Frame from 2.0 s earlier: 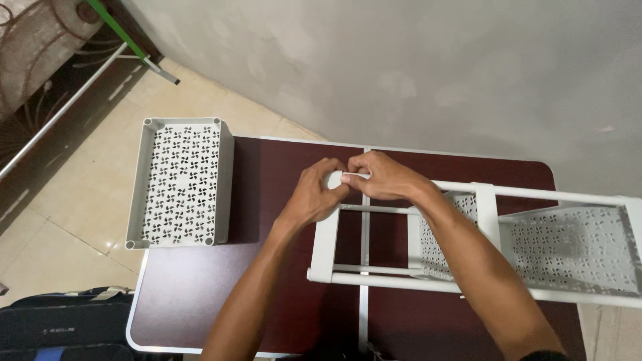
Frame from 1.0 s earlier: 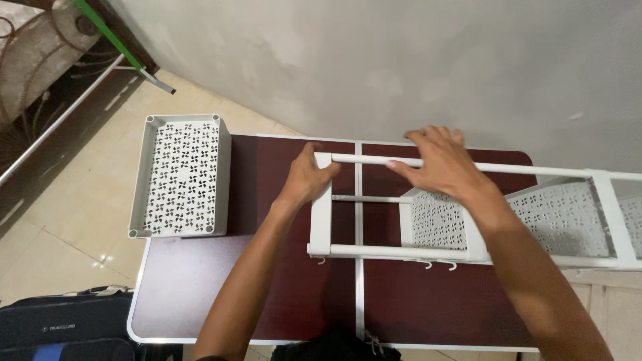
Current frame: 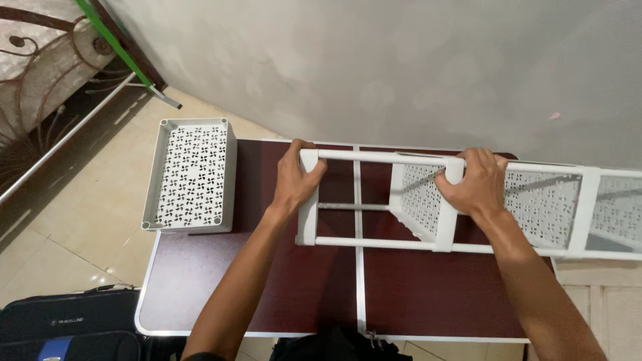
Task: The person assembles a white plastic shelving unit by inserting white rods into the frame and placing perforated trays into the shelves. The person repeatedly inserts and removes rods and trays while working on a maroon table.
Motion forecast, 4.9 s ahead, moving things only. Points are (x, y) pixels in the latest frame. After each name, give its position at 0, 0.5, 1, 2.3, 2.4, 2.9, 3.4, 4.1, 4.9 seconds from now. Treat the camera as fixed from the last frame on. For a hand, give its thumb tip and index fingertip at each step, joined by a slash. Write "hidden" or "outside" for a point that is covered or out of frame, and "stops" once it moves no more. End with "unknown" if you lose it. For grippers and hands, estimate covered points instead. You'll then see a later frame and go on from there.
white plastic shelving unit: (492, 206) (471, 199) (470, 205) (483, 210) (483, 212) (484, 212) (476, 210) (473, 213) (464, 221)
shallow white perforated tray: (309, 201) (305, 192) (302, 197) (297, 192) (296, 197) (303, 196) (305, 196) (308, 207) (299, 228)
left hand: (321, 163)/(313, 154) (312, 231)/(289, 203) (318, 191)/(297, 192) (309, 239)/(304, 232) (307, 243)/(301, 239) (316, 245)/(276, 195) (314, 251)/(320, 209) (317, 266)/(330, 231) (315, 197)/(295, 161)
right hand: (440, 175)/(457, 165) (413, 256)/(435, 226) (412, 216)/(428, 210) (397, 254)/(410, 238) (396, 256)/(402, 246) (383, 272)/(385, 272) (302, 247)/(313, 238) (315, 263)/(321, 248) (325, 188)/(323, 174)

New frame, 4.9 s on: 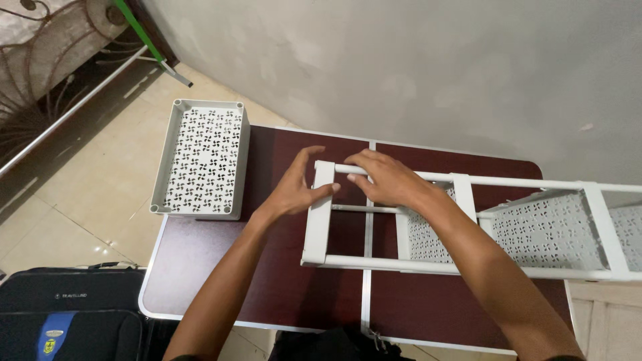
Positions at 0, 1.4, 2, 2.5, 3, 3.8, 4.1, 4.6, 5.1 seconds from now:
white plastic shelving unit: (492, 226) (520, 228) (528, 229) (476, 218) stops
shallow white perforated tray: (318, 216) (310, 217) (295, 192) (294, 198) (287, 188) (280, 182) (279, 189) (294, 174) (306, 190)
left hand: (337, 186)/(320, 147) (332, 185)/(307, 156) (313, 228)/(318, 175) (309, 247)/(319, 212) (297, 244)/(311, 216) (281, 231)/(269, 200) (303, 237)/(293, 209) (290, 231)/(296, 221) (277, 215)/(275, 213)
right hand: (350, 178)/(347, 163) (422, 167)/(440, 135) (429, 190)/(447, 157) (400, 206)/(408, 173) (357, 256)/(361, 223) (308, 204)/(324, 189) (306, 203)/(320, 185) (333, 189)/(335, 166) (320, 226)/(314, 197)

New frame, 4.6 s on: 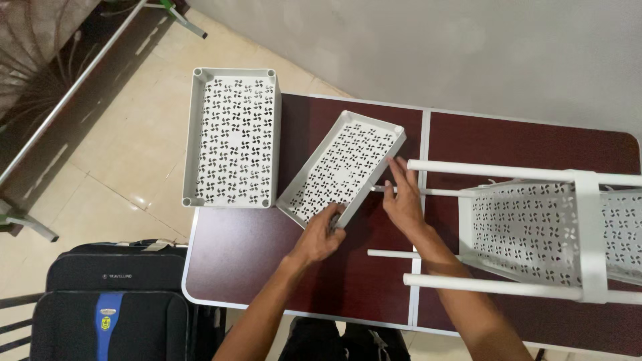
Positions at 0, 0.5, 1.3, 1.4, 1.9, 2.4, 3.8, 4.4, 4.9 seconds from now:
shallow white perforated tray: (342, 170) (362, 196) (365, 202) (364, 202) (362, 191) (328, 190) (322, 174) (314, 177) (314, 177)
small white plastic hook: (375, 181) (375, 181) (372, 214) (372, 211) (341, 199) (349, 209) hidden hidden hidden
left hand: (338, 235)/(343, 221) (326, 221)/(323, 218) (376, 225)/(373, 206) (375, 217)/(371, 207) (344, 198)/(340, 201) (351, 209)/(353, 212) (310, 220)/(297, 196) (345, 184)/(343, 173) (509, 262)/(482, 237)
right hand: (386, 184)/(388, 158) (376, 235)/(369, 203) (374, 232)/(375, 206) (373, 231)/(377, 206) (381, 222)/(374, 204) (368, 194)/(372, 175) (348, 215)/(360, 196) (425, 262)/(429, 232) (565, 306)/(566, 250)

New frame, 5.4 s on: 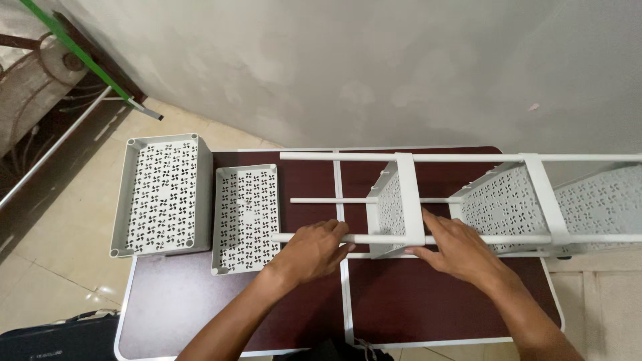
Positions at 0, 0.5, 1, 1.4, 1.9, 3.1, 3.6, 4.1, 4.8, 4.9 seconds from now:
white plastic shelving unit: (507, 203) (513, 205) (511, 206) (513, 205) (510, 205) (452, 216) stops
white plastic rod: (341, 239) (333, 232) (330, 236) (328, 243) (328, 239) (299, 243) (256, 247) (238, 220) (237, 209) (237, 209)
left hand: (352, 246)/(342, 237) (398, 247)/(391, 234) (394, 246)/(386, 236) (410, 254)/(382, 247) (392, 251)/(390, 229) (318, 217)/(313, 197) (251, 226)/(229, 213) (235, 265)/(234, 245) (238, 250)/(238, 237) (242, 226)/(238, 216)
right hand: (412, 254)/(416, 210) (401, 254)/(408, 200) (393, 253)/(402, 200) (400, 254)/(401, 204) (398, 254)/(404, 201) (361, 250)/(373, 210) (256, 249)/(255, 226) (238, 229)/(244, 215) (227, 218)/(230, 207) (230, 207)/(233, 193)

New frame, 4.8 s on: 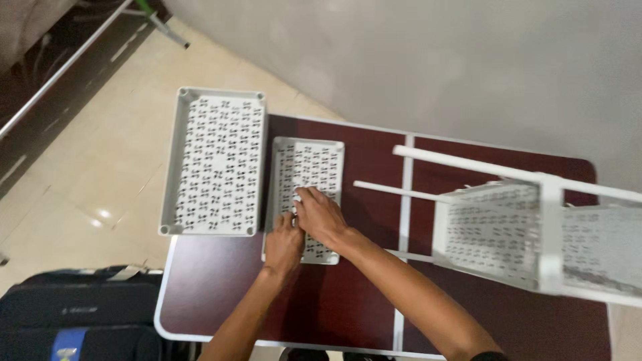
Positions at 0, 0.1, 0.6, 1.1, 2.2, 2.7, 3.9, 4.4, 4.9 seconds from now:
white plastic shelving unit: (542, 236) (542, 236) (633, 245) (620, 249) (605, 240) (562, 235) (562, 235) (562, 235) (600, 240)
white plastic rod: (465, 164) (465, 164) (468, 153) (460, 159) (439, 157) (366, 201) (302, 181) (317, 188) (317, 188)
white plastic rod: (406, 256) (406, 256) (406, 256) (406, 256) (406, 256) (406, 256) (406, 256) (419, 241) (418, 251)
left hand: (296, 233)/(298, 219) (311, 213)/(308, 201) (509, 183)/(504, 162) (517, 181)/(520, 166) (483, 154)/(472, 133) (368, 146)/(372, 138) (291, 225)/(289, 200) (386, 246)/(389, 226) (385, 248)/(382, 240)
right hand: (296, 202)/(298, 188) (314, 197)/(315, 179) (577, 194)/(573, 157) (540, 193)/(541, 160) (546, 192)/(549, 156) (409, 233)/(427, 186) (296, 194)/(299, 191) (428, 253)/(427, 247) (504, 270)/(511, 256)

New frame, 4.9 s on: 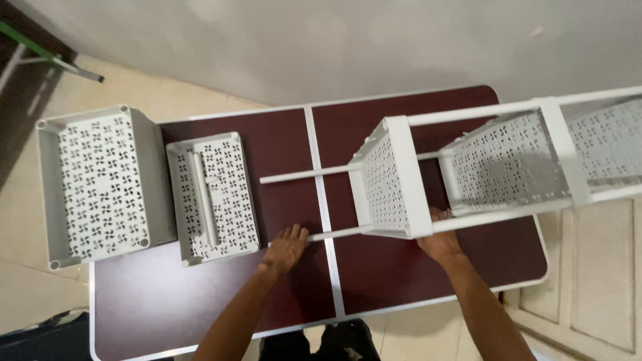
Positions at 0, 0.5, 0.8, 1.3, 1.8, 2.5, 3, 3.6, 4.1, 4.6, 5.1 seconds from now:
white plastic shelving unit: (502, 168) (497, 164) (487, 162) (479, 154) (478, 151) (475, 151) (480, 154) (487, 155) (481, 162) (433, 162) (433, 162)
white plastic rod: (319, 237) (316, 236) (313, 231) (307, 224) (304, 223) (303, 228) (289, 233) (246, 226) (211, 241) (217, 243) (208, 211)
left hand: (303, 241)/(300, 235) (311, 243)/(296, 233) (312, 237)/(295, 229) (321, 237)/(317, 223) (358, 230)/(357, 215) (365, 231)/(359, 224) (341, 222)/(336, 195) (248, 199)/(239, 178) (206, 217)/(190, 204) (211, 241)/(192, 223) (201, 246)/(195, 243)
right hand: (418, 226)/(421, 211) (433, 242)/(449, 234) (437, 229)/(454, 223) (383, 242)/(380, 201) (362, 232)/(358, 195) (362, 234)/(357, 197) (363, 237)/(361, 198) (364, 228)/(374, 190) (328, 229)/(337, 195) (196, 212)/(200, 202) (186, 186)/(189, 177)

